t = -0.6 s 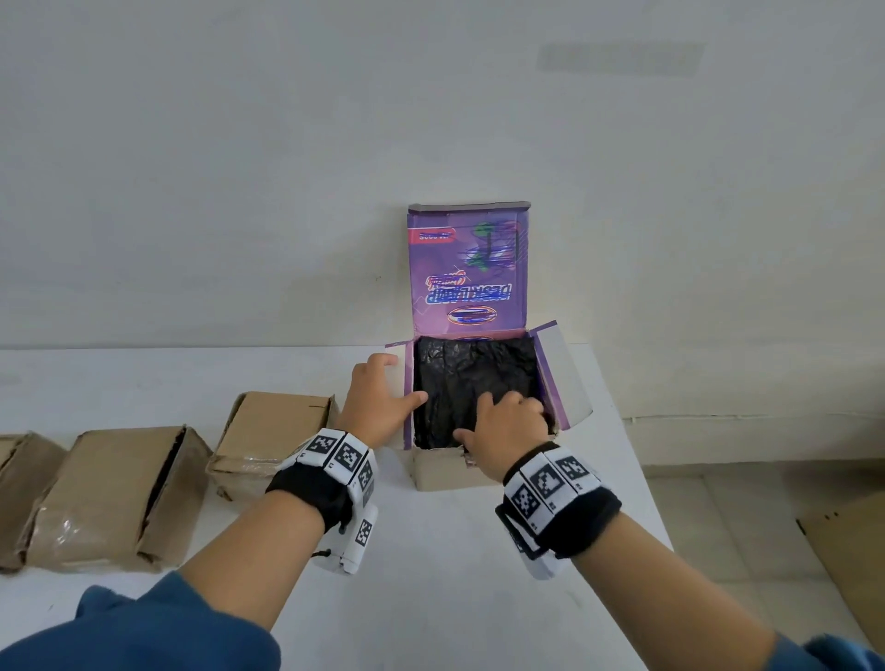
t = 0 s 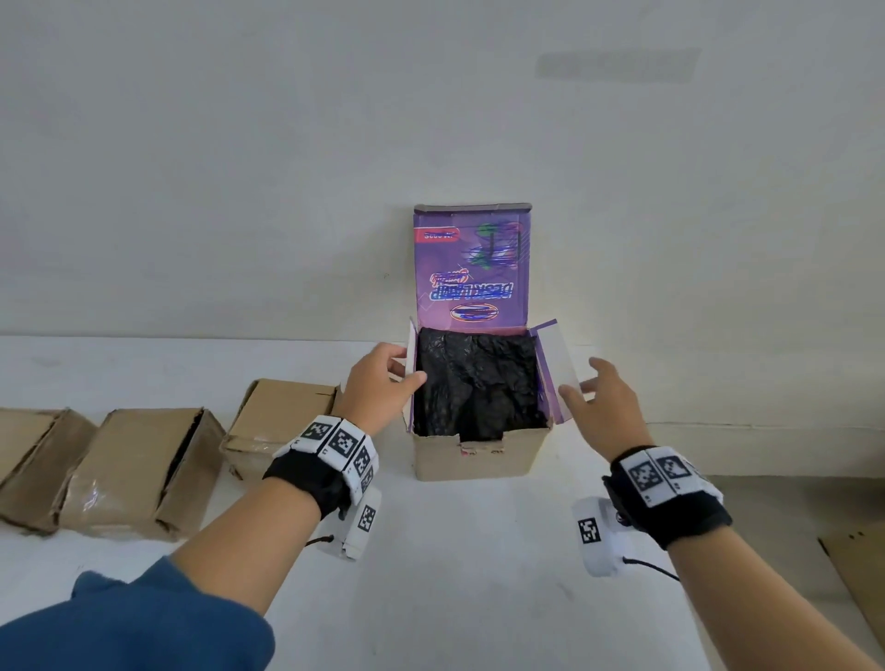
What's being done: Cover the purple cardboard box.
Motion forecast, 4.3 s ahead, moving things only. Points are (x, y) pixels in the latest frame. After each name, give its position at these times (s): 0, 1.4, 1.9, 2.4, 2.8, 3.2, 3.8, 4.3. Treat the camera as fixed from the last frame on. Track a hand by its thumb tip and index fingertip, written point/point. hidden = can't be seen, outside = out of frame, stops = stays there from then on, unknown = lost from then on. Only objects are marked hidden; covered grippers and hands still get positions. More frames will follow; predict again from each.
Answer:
left hand: (424, 369)/(408, 351) (416, 359)/(428, 352) (443, 412)/(444, 398) (446, 427)/(453, 404) (448, 426)/(454, 410) (445, 423)/(454, 406) (446, 420)/(454, 398) (445, 420)/(454, 399)
right hand: (564, 387)/(585, 364) (558, 350)/(542, 359) (537, 413)/(539, 403) (525, 433)/(530, 415) (496, 438)/(503, 446) (498, 436)/(503, 446) (503, 451)/(503, 457) (504, 445)/(500, 451)

